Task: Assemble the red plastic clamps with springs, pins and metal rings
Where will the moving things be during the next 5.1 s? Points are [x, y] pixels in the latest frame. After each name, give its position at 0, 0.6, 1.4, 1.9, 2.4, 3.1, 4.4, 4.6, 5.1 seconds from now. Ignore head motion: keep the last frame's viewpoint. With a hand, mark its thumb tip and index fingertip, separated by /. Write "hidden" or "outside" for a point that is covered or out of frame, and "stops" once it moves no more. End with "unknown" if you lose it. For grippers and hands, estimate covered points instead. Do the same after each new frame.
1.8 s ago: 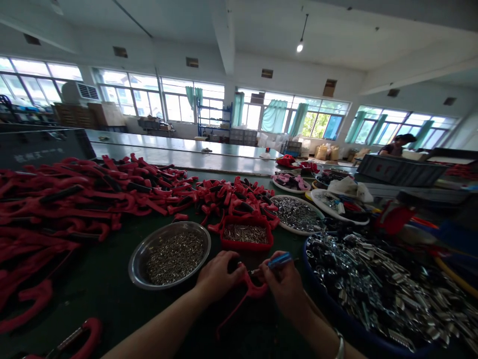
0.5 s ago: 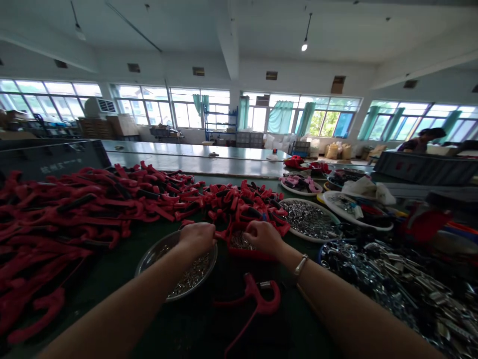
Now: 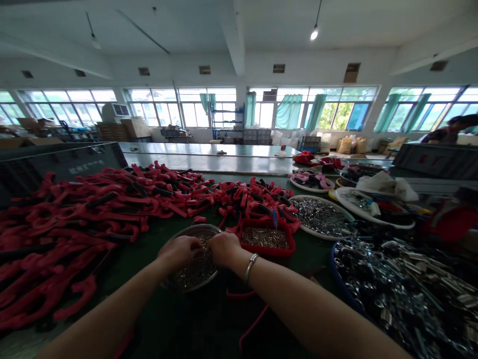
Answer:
red plastic clamp: [258, 298] [258, 298] [272, 298] [272, 297] [273, 301] [270, 299] [261, 293] [259, 286] [261, 288]
left hand: [202, 250]/[202, 251] [204, 252]/[202, 254] [263, 275]/[265, 278] [263, 275]/[264, 279] [273, 272]/[273, 278] [276, 267]/[270, 275] [244, 281]/[245, 289] [241, 281]/[242, 286] [244, 282]/[242, 291]
right hand: [206, 252]/[210, 248] [216, 246]/[212, 245] [286, 273]/[279, 278] [293, 280]/[282, 281] [291, 274]/[280, 266] [270, 271]/[269, 275] [278, 300]/[271, 292] [271, 291]/[270, 286] [278, 278]/[273, 278]

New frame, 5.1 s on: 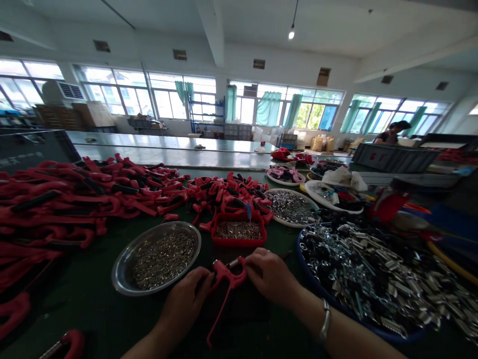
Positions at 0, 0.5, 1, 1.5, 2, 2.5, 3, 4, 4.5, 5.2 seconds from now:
red plastic clamp: [229, 278] [228, 278] [228, 280] [219, 280] [216, 287] [216, 287] [230, 287] [218, 283] [215, 285] [236, 288]
left hand: [213, 276]/[213, 284] [214, 274]/[214, 285] [212, 274]/[212, 284] [185, 265]/[192, 264] [162, 255]/[162, 255] [195, 265]/[200, 261] [224, 271]/[236, 249] [217, 266]/[219, 265] [213, 267]/[219, 240] [223, 279]/[244, 260]
right hand: [248, 267]/[244, 268] [238, 270]/[237, 276] [239, 274]/[235, 276] [230, 266]/[228, 268] [173, 256]/[180, 252] [198, 243]/[191, 243] [245, 272]/[235, 253] [235, 277]/[222, 257] [232, 291]/[214, 270] [253, 305]/[241, 267]

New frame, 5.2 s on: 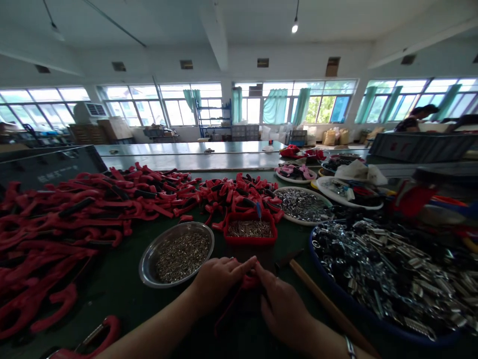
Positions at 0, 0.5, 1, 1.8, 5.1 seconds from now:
wooden-handled hammer: [311, 287] [311, 287] [311, 287] [311, 287] [268, 287]
left hand: [236, 275]/[256, 258] [230, 276]/[251, 256] [234, 278]/[253, 261] [239, 272]/[246, 273] [237, 301]/[233, 266]
right hand: [266, 300]/[253, 264] [267, 302]/[251, 265] [267, 302]/[250, 267] [267, 304]/[251, 268] [311, 338]/[289, 299]

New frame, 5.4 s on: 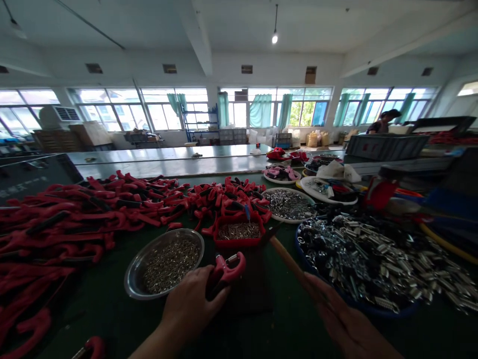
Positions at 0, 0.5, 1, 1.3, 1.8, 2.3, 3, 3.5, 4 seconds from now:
red plastic clamp: [224, 273] [231, 267] [234, 260] [232, 265] [229, 266] [230, 267] [233, 275] stops
wooden-handled hammer: [290, 262] [298, 272] [300, 271] [301, 272] [301, 271] [301, 271] stops
left hand: [225, 287]/[213, 269] [233, 279]/[235, 260] [242, 274]/[244, 280] [236, 253]/[234, 257] [234, 244]/[236, 245] [238, 244]/[237, 248] [242, 252]/[243, 251] [245, 256]/[243, 261] [243, 258]/[244, 261]
right hand: [320, 305]/[304, 275] [324, 305]/[311, 278] [325, 306]/[312, 278] [325, 310]/[312, 279] [324, 311]/[312, 277] [324, 313]/[314, 279] [325, 313]/[315, 278] stops

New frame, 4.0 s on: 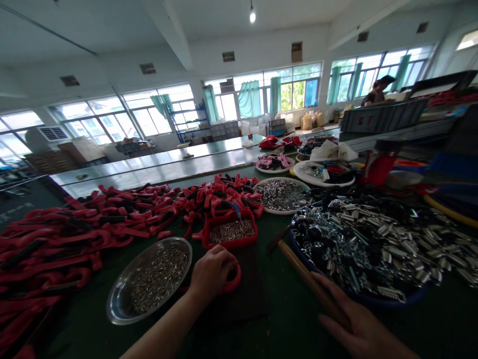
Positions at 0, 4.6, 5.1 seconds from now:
red plastic clamp: [226, 282] hidden [270, 246]
wooden-handled hammer: [299, 266] [303, 282] [303, 282]
metal ring with stem: hidden [347, 213] [336, 216]
right hand: [323, 309]/[313, 272] [353, 219]/[343, 216] [339, 220]/[343, 220]

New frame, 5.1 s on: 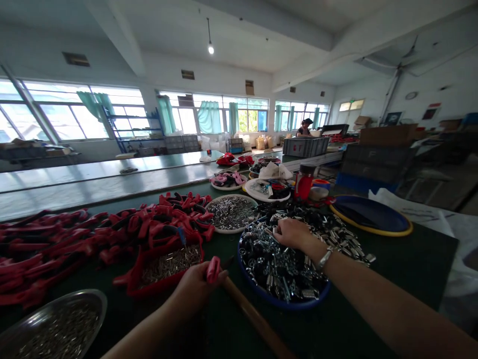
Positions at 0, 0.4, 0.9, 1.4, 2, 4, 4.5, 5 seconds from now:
red plastic clamp: [212, 274] [248, 236] [265, 234] [229, 264] [185, 314] hidden outside [195, 336]
metal ring with stem: [275, 230] [271, 223] [277, 220] [256, 251] [222, 295] outside [205, 341] [200, 313]
left hand: [230, 273]/[220, 281] [255, 237]/[252, 239] [262, 236]/[262, 237] [252, 256]/[250, 255] [216, 297]/[220, 294] unknown
right hand: [276, 234]/[280, 233] [271, 229]/[275, 228] [276, 227]/[275, 225] [260, 259]/[258, 249] [225, 304]/[219, 294] outside/[181, 354] [206, 349]/[204, 333] [271, 249]/[265, 246]

